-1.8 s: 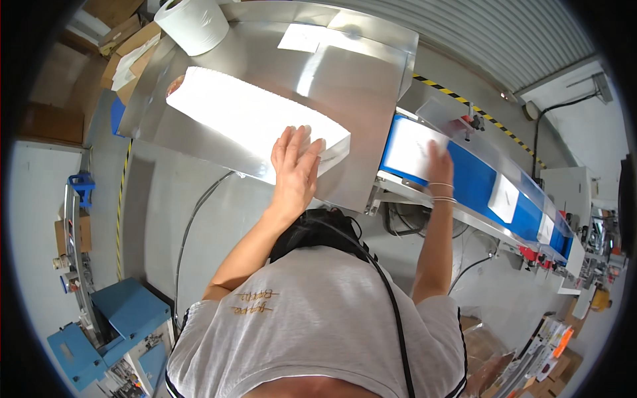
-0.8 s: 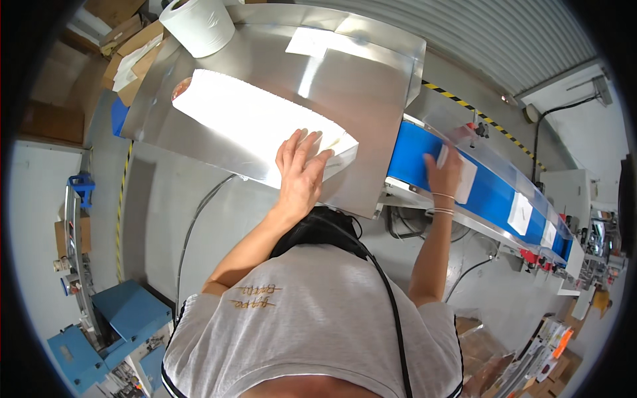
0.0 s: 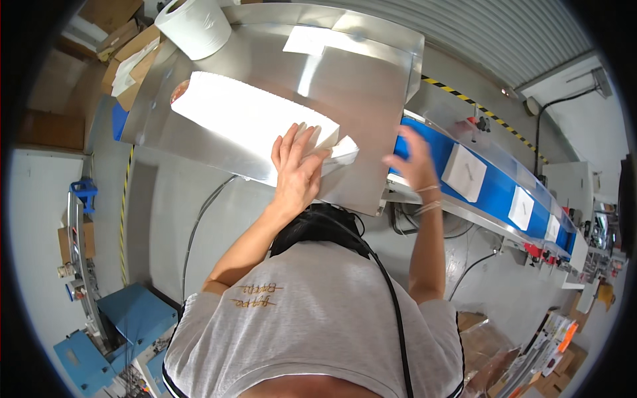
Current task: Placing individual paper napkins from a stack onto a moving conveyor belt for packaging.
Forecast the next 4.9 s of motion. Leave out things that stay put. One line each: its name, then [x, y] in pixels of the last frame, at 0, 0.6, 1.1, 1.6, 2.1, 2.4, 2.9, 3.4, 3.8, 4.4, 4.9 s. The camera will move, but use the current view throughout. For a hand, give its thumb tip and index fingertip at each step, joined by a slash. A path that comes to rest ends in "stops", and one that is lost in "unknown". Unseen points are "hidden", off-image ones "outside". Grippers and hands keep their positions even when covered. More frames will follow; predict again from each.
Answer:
white folded napkin: [341, 154] [433, 154] [551, 220] [551, 220] [551, 220] [551, 220] [551, 220] hidden hidden hidden hidden
white folded napkin: hidden hidden [338, 152] [506, 192] [506, 192] [506, 192] [506, 192] [506, 192] [506, 192] hidden hidden
white folded napkin: hidden hidden hidden [268, 135] [378, 144] [439, 157] [542, 219] [542, 219] [542, 219] [542, 219] hidden
white folded napkin: hidden hidden hidden hidden hidden hidden [343, 137] [530, 208] stops
white folded napkin: hidden hidden hidden hidden hidden hidden hidden [236, 121] [322, 130] [533, 209] [533, 209]
white folded napkin: hidden hidden hidden hidden hidden hidden hidden hidden hidden [160, 99] [173, 106]
left hand: [315, 164]/[326, 151] [305, 155]/[315, 141] [302, 154]/[311, 132] [299, 153]/[311, 140] [290, 148]/[299, 130] [293, 151]/[304, 134] [285, 145]/[289, 125] [286, 148]/[297, 134] [280, 140]/[285, 120] [278, 144]/[291, 130] [283, 144]/[289, 129]
right hand: [392, 158]/[405, 132] [443, 152]/[456, 153] [354, 149]/[356, 137] [403, 153]/[417, 131] [397, 140]/[401, 139] [437, 154]/[458, 145] [373, 135]/[376, 132] [366, 145]/[373, 121] [372, 136]/[375, 133] [329, 141]/[333, 116] [336, 151]/[342, 127]

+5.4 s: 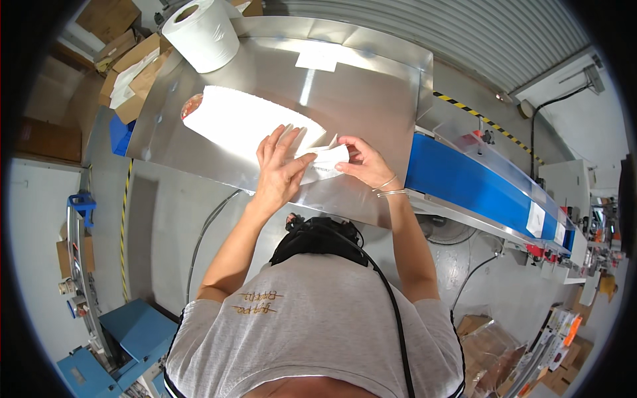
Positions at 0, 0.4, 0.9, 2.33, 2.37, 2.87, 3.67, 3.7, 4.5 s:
white folded napkin: [326, 164] [356, 159] [551, 228] [551, 228] [551, 228] [551, 228] hidden hidden hidden
white folded napkin: hidden hidden [318, 145] [318, 143] [319, 144] [427, 160] [509, 199] stops
white folded napkin: hidden hidden hidden hidden hidden hidden [386, 152] [397, 153] [530, 202]
left hand: [303, 167]/[313, 156] [309, 154]/[302, 144] [297, 152]/[297, 132] [303, 160]/[309, 146] [304, 160]/[309, 147] [285, 149]/[291, 133] [276, 149]/[284, 133] [276, 149]/[284, 133] [270, 145]/[276, 127]
right hand: [338, 166]/[338, 144] [375, 160]/[376, 155] [389, 151]/[398, 133] [323, 156]/[329, 130] [323, 155]/[328, 131] [444, 154]/[446, 159] [406, 147]/[407, 155] [418, 149]/[420, 155] [378, 142]/[379, 138]

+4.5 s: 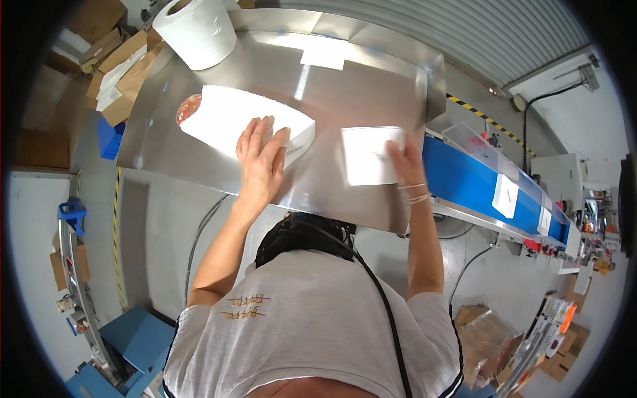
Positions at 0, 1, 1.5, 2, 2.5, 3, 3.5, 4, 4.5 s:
white folded napkin: [372, 155] [537, 225] [537, 225] [537, 225] [537, 225] [537, 225] hidden hidden hidden
white folded napkin: hidden [371, 151] [525, 248] [525, 248] [525, 248] [525, 248] [525, 248] [525, 248] hidden
white folded napkin: hidden hidden [296, 144] [390, 152] [473, 182] stops
white folded napkin: hidden hidden hidden hidden [181, 208] [396, 155] [454, 175] [525, 231] [525, 231]
white folded napkin: hidden hidden hidden hidden hidden hidden [238, 142] [266, 142] [444, 161]
left hand: [278, 151]/[285, 132] [271, 146]/[275, 128] [275, 152]/[286, 138] [260, 142]/[267, 126] [269, 149]/[280, 135] [254, 137]/[260, 117] [257, 139]/[267, 123] [256, 137]/[256, 113] [247, 133]/[255, 117]
right hand: [386, 145]/[387, 141] [395, 143]/[396, 141] [362, 150]/[369, 125] [405, 144]/[407, 143] [324, 147]/[327, 116] [415, 141]/[416, 141] [437, 146]/[460, 140] [303, 135]/[305, 120] [447, 155]/[467, 155]

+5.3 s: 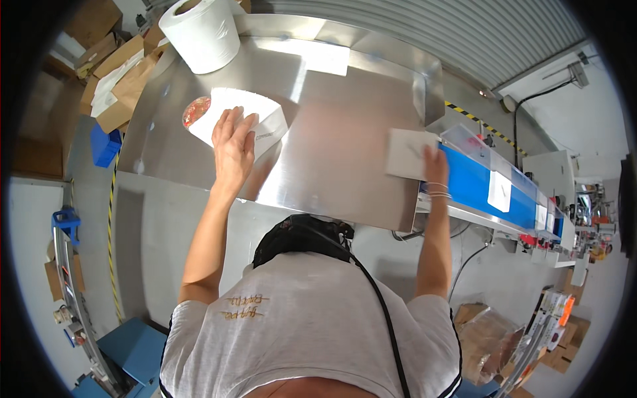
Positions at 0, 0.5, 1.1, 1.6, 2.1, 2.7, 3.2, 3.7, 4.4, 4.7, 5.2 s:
stack of white napkins: [240, 121] [240, 121] [240, 121] [240, 121] [240, 121] [240, 121] [300, 121] [450, 157] [449, 153] [447, 169] [434, 167]
white folded napkin: [411, 154] [553, 221] [553, 221] [553, 221] [553, 221] [553, 221] [553, 221] [553, 221] hidden hidden hidden
white folded napkin: hidden [273, 134] [438, 159] [540, 214] [540, 214] [540, 214] [540, 214] [540, 214] [540, 214] hidden hidden
white folded napkin: hidden hidden hidden [272, 125] [436, 158] [497, 190] stops
white folded napkin: hidden hidden hidden hidden hidden [236, 124] [389, 153] [470, 171] [530, 198] stops
white folded napkin: hidden hidden hidden hidden hidden hidden hidden hidden [388, 165] [446, 165] [531, 210]
left hand: [247, 136]/[253, 116] [255, 141]/[264, 127] [240, 131]/[247, 115] [253, 133]/[255, 113] [231, 130]/[237, 113] [244, 134]/[231, 106] [252, 135]/[242, 117] [355, 169]/[358, 143] [357, 170]/[359, 147] [346, 173]/[353, 152] [348, 183]/[363, 166]
right hand: [422, 148]/[425, 150] [305, 132]/[308, 109] [441, 156]/[455, 157] [281, 131]/[283, 105] [444, 156]/[455, 154] [269, 126]/[270, 105] [380, 147]/[381, 147] [456, 168]/[472, 157] [386, 163]/[384, 149] [459, 159]/[464, 158] [385, 172]/[386, 145]

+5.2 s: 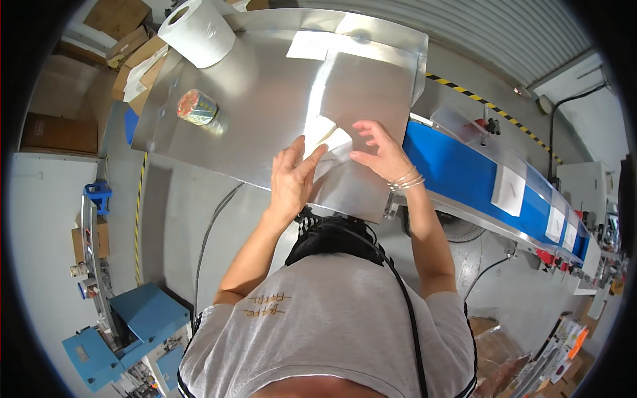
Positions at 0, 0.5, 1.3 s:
stack of white napkins: [317, 135] [323, 134] [424, 192]
white folded napkin: [335, 149] [340, 158] [511, 195]
left hand: [311, 165]/[324, 148] [319, 162]/[313, 137] [397, 185]/[405, 175]
right hand: [354, 155]/[357, 127] [354, 157]/[354, 142] [438, 191]/[452, 156]

